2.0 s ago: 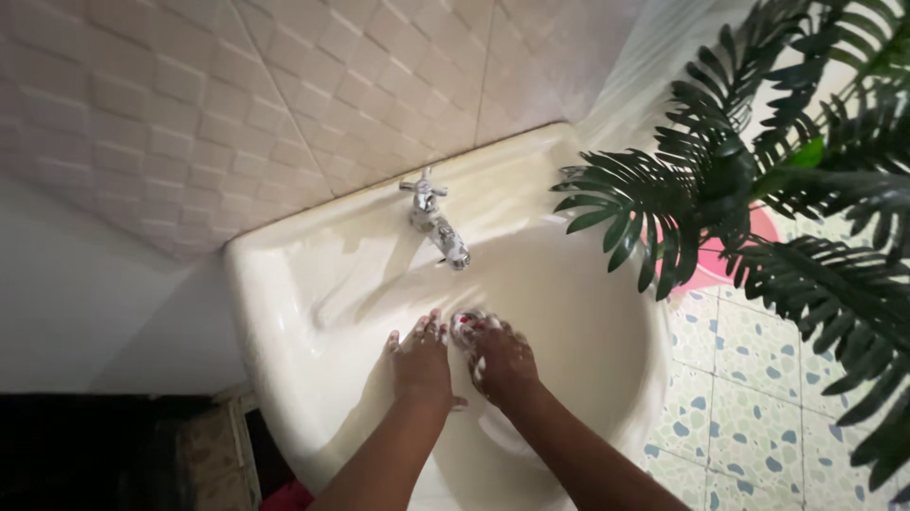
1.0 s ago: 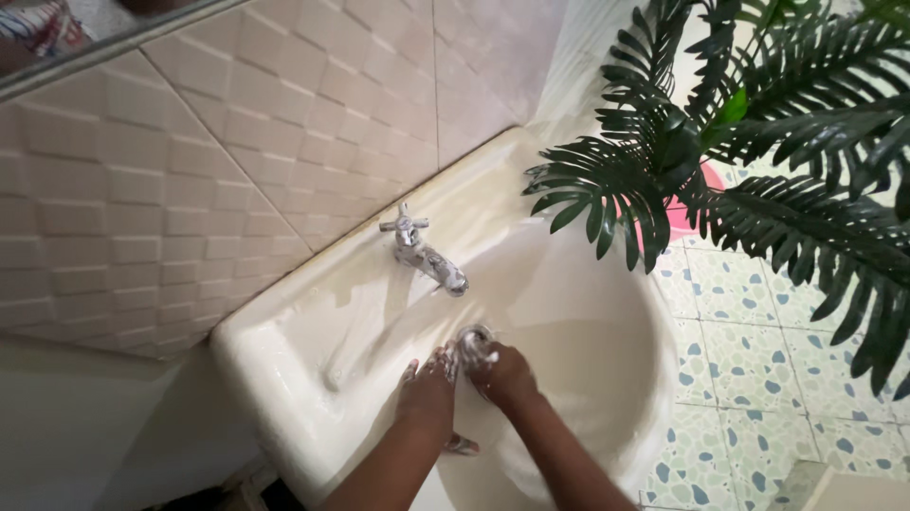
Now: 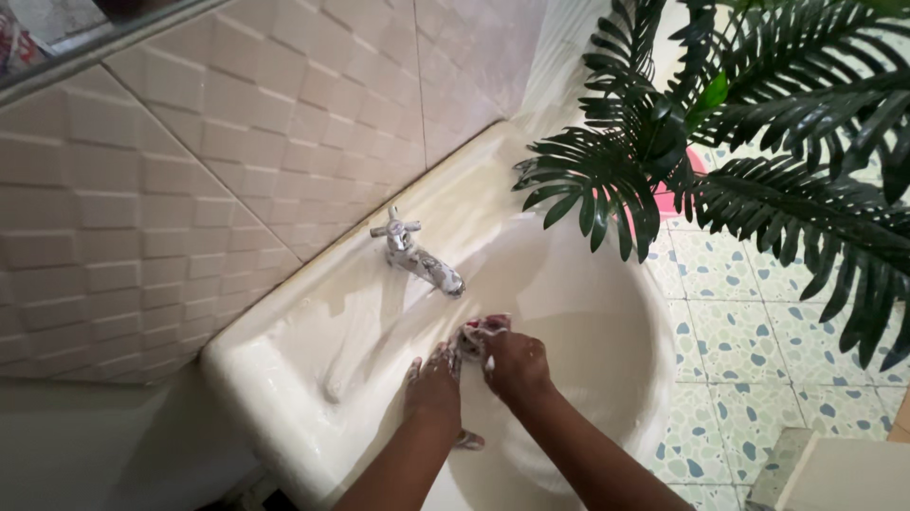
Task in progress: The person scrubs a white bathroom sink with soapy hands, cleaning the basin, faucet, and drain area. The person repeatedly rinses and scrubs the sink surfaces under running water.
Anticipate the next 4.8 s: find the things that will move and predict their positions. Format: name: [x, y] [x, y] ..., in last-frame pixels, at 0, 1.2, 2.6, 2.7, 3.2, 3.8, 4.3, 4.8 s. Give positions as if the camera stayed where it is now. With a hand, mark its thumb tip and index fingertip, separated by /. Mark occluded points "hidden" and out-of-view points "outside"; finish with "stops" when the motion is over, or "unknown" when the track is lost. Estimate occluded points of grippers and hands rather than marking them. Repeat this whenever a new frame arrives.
pink scouring pad: [483, 332] [478, 345] [527, 509] outside [683, 401] [663, 437] outside outside
left hand: [477, 453]/[451, 350] [479, 443]/[446, 345] [488, 431]/[463, 377] [496, 446]/[467, 395] outside/[582, 460] outside outside outside
right hand: [494, 359]/[491, 347] [470, 356]/[472, 339] [537, 498]/[526, 485] outside [683, 418]/[656, 381] [655, 444]/[645, 424] outside outside

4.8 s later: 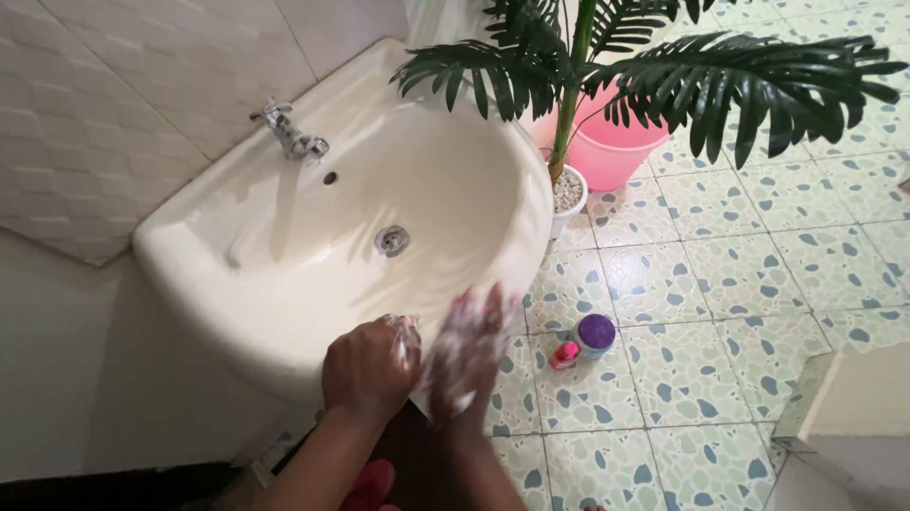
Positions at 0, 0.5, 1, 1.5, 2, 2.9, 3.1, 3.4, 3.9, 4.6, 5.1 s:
pink scouring pad: [476, 312] [506, 234] [528, 149] [501, 146] [518, 103] [533, 172] [441, 295] [305, 375] hidden hidden [206, 276]
left hand: [412, 319]/[397, 338] [480, 253]/[478, 272] [515, 184]/[491, 188] [529, 181]/[487, 177] [524, 167]/[503, 166] [437, 283]/[437, 286] [374, 323]/[382, 316] [253, 370]/[265, 335] [267, 361]/[241, 350] [210, 350]/[251, 350] [281, 319]/[262, 330]
right hand: [456, 336]/[486, 292] [517, 250]/[528, 218] [521, 158]/[529, 121] [509, 133]/[497, 116] [496, 91]/[494, 64] [517, 203]/[515, 170] [425, 334]/[411, 293] [356, 411]/[276, 401] [349, 400]/[313, 395] [259, 367]/[217, 346] [220, 301]/[231, 304]

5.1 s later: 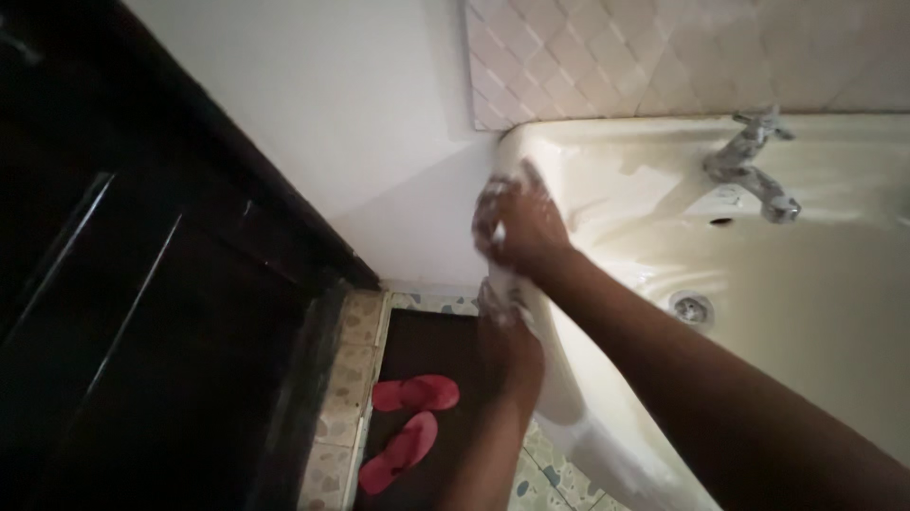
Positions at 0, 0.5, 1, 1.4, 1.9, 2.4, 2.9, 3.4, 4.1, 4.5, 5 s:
pink scouring pad: [498, 206] [537, 299] [818, 373] [566, 361] [742, 414] [675, 333] [713, 298] [713, 299] [678, 296] [688, 312] [680, 335]
chrome cross tap handle: [762, 126] [762, 126] [762, 126] [762, 126] [762, 126] [762, 126] [756, 136] [750, 150] [741, 158] stops
left hand: [516, 302]/[486, 284] [504, 297]/[482, 274] [564, 316]/[499, 243] [554, 314]/[530, 238] [582, 337]/[569, 253] [679, 323]/[664, 315] [701, 253]/[715, 259] [692, 258]/[727, 270] [660, 297]/[645, 275] [704, 312]/[690, 297] [649, 285]/[658, 283]
right hand: [489, 238]/[490, 244] [512, 397]/[504, 335] [802, 378]/[813, 359] [576, 398]/[578, 357] [750, 400]/[750, 395] [730, 343]/[700, 344] [721, 156]/[721, 141] [739, 168]/[735, 131] [738, 289]/[683, 293] [712, 295]/[676, 304] [691, 301]/[676, 307]

